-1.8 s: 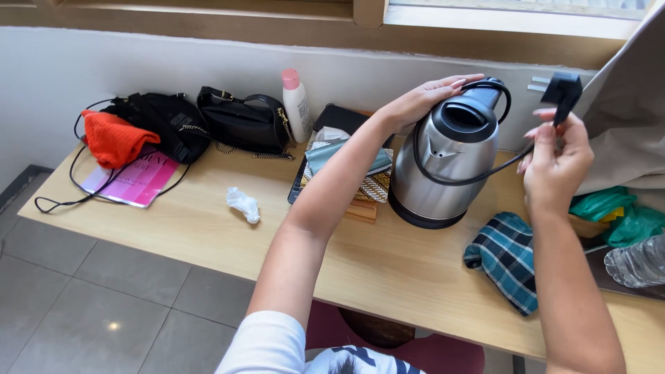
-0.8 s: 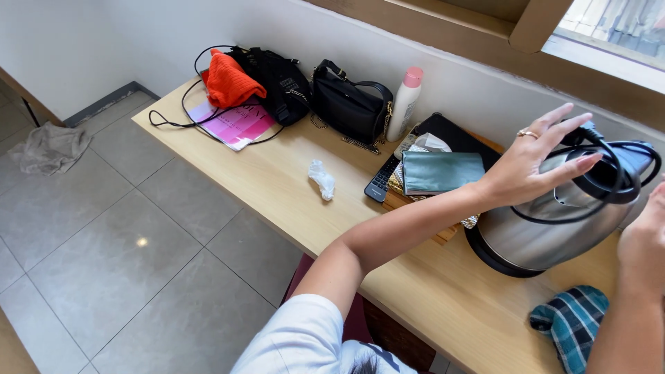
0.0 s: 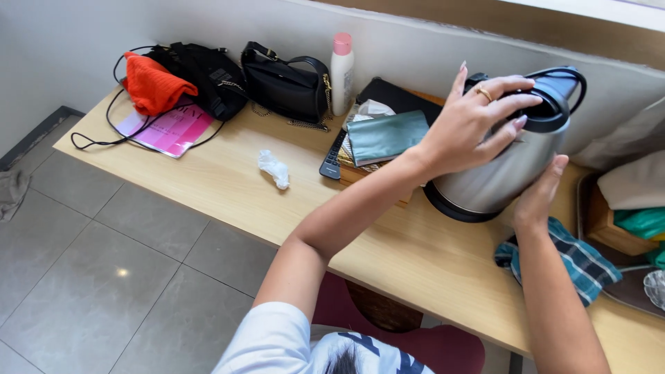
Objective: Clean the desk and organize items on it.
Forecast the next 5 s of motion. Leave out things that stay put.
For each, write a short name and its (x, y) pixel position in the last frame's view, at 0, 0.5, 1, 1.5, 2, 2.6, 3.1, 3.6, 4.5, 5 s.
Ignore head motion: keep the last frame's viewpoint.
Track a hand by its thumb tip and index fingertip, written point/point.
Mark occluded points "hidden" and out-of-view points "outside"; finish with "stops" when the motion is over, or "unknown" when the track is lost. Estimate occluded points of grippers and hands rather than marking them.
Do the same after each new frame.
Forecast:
stainless steel electric kettle: (501, 154) (501, 142) (496, 156) (496, 156) (494, 153) (488, 163) (493, 156) (483, 148) (481, 145) hidden
black kettle power cord with plug: (525, 99) (500, 121) (535, 119) (550, 154) (511, 146) (523, 163) (527, 150) (518, 150) (510, 143) hidden
teal plaid cloth: (574, 262) (574, 262) (574, 262) (574, 262) (574, 262) (574, 262) (574, 262) (574, 262) (562, 177) (536, 222)
left hand: (521, 126)/(537, 94) (501, 106)/(505, 63) (528, 99)/(522, 83) (542, 69)/(540, 57) (539, 100)/(552, 80) (581, 122)/(584, 60) (574, 97)/(544, 55) (540, 124)/(547, 72) (535, 103)/(534, 67) unknown
right hand: (568, 161)/(534, 141) (563, 154)/(571, 126) (536, 123)/(561, 109) (575, 122)/(584, 104) (566, 154)/(575, 131) (534, 177)/(524, 153) (453, 182)/(543, 157) (459, 185)/(546, 136) (514, 196)/(539, 168) (493, 237)/(520, 205)

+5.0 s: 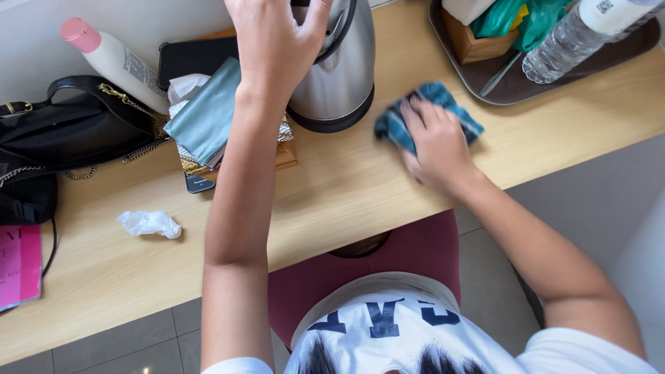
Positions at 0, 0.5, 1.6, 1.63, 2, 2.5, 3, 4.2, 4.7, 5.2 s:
teal plaid cloth: (428, 119) (389, 161) (418, 157) (422, 158) (229, 244) (404, 154) (391, 160) (396, 172) stops
crumpled white tissue: (150, 223) (150, 223) (169, 226) (170, 226) (150, 240) (152, 237) (173, 230) stops
wooden tissue box stacked with green wallet and woven pouch: (213, 123) (213, 123) (213, 123) (213, 123) (213, 123) (213, 123) (213, 123) (222, 139) (220, 129) (213, 133)
right hand: (406, 140)/(407, 96) (378, 182)/(365, 154) (392, 188)/(393, 159) (394, 187)/(396, 158) (227, 299)/(196, 273) (370, 203)/(371, 171) (362, 201)/(345, 159) (251, 155)/(219, 105) (248, 136)/(219, 94) (331, 189)/(313, 161)

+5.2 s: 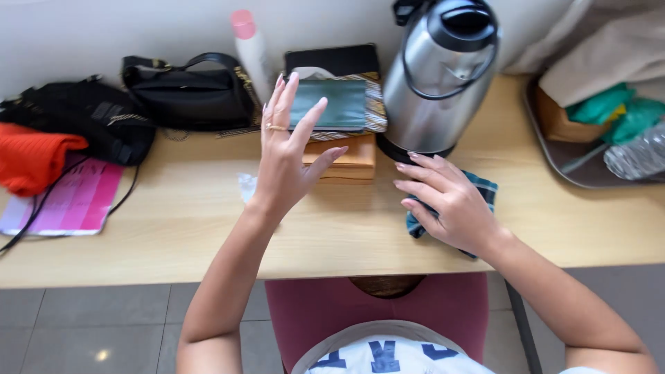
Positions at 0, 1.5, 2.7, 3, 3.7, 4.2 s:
teal plaid cloth: (457, 208) (534, 222) outside outside outside outside
left hand: (344, 153)/(329, 105) (536, 158)/(551, 152) (533, 182)/(526, 164) (540, 188)/(527, 166) (517, 188)/(512, 166) (533, 205)/(526, 187)
right hand: (403, 204)/(398, 173) (523, 241)/(539, 206) outside outside outside outside

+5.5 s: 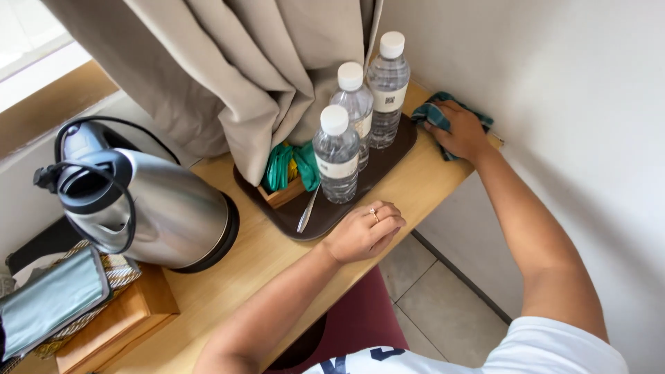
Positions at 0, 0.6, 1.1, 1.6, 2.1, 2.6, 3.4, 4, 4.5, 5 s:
teal plaid cloth: (450, 123) (447, 162) (412, 183) (413, 190) (399, 202) (278, 192) (232, 356) (275, 307) outside outside
left hand: (396, 229)/(400, 225) (295, 222)/(267, 201) (312, 211)/(264, 183) (335, 181)/(287, 154) (341, 171)/(294, 146) (232, 264)/(220, 251) outside outside outside outside
right hand: (427, 126)/(430, 108) (413, 163)/(421, 152) (385, 183)/(394, 169) (388, 190)/(397, 175) (377, 210)/(382, 189) (262, 212)/(254, 190) outside/(210, 358) (300, 337)/(254, 331) outside outside

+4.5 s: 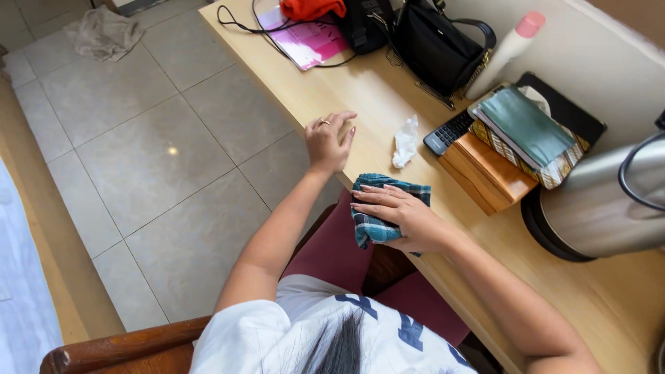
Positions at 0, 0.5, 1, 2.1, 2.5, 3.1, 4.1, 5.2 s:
teal plaid cloth: (389, 210) (329, 146) (314, 111) (371, 81) (401, 76) outside stops
black waist bag: (364, 21) (364, 21) (364, 21) (364, 21) (364, 21) (355, 15) (355, 23) (317, 35)
orange knit cloth: (310, 8) (310, 8) (310, 8) (310, 8) (310, 8) (310, 8) (315, 4) outside
pink book: (309, 42) (309, 42) (309, 42) (309, 42) (309, 42) (309, 42) (300, 40) (317, 21)
thin black cable: (258, 30) (258, 30) (258, 30) (258, 30) (258, 30) (258, 30) (255, 19) outside
left hand: (352, 128)/(352, 115) (291, 80)/(287, 73) (296, 52)/(278, 27) (299, 38)/(297, 22) outside outside outside outside
right hand: (380, 243)/(353, 205) (318, 175)/(307, 132) (301, 140)/(299, 102) (349, 91)/(374, 66) (379, 80)/(413, 62) outside (334, 1)/(359, 29) outside

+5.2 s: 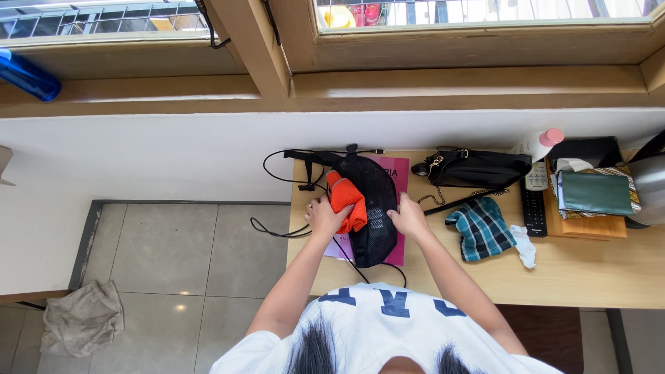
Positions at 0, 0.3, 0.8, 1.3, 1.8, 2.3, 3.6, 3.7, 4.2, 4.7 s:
teal plaid cloth: (481, 229) (481, 229) (481, 229) (481, 229) (481, 229) (481, 229) (481, 229) (473, 210) (474, 211) (474, 219)
black waist bag: (372, 208) (372, 214) (378, 209) (379, 214) (379, 214) (379, 212) (371, 234) (370, 238) (374, 244) (374, 244)
orange knit cloth: (348, 203) (352, 206) (352, 203) (354, 204) (354, 204) (355, 201) (342, 230) (342, 234) (343, 246) (343, 246)
pink book: (387, 213) (383, 212) (384, 206) (389, 208) (389, 211) (390, 208) (380, 223) (379, 227) (384, 230) (384, 230)
thin black cable: (296, 233) (291, 213) (287, 219) (286, 219) (287, 220) (288, 219) (289, 255) (289, 262) (299, 210) (362, 172)
left hand: (353, 207)/(329, 195) (355, 211)/(335, 197) (353, 206)/(324, 207) (354, 206)/(326, 209) (354, 206)/(325, 209) (353, 205)/(325, 209) (340, 233)/(333, 229) (340, 239)/(332, 236) (335, 240)/(312, 236) (362, 209)/(351, 212)
right hand: (389, 212)/(400, 196) (387, 231)/(390, 216) (401, 215)/(409, 204) (403, 210)/(406, 198) (400, 210)/(401, 208) (409, 212)/(412, 206) (420, 224)/(434, 210) (454, 223)/(474, 212) (460, 229)/(481, 210) (467, 234)/(480, 220)

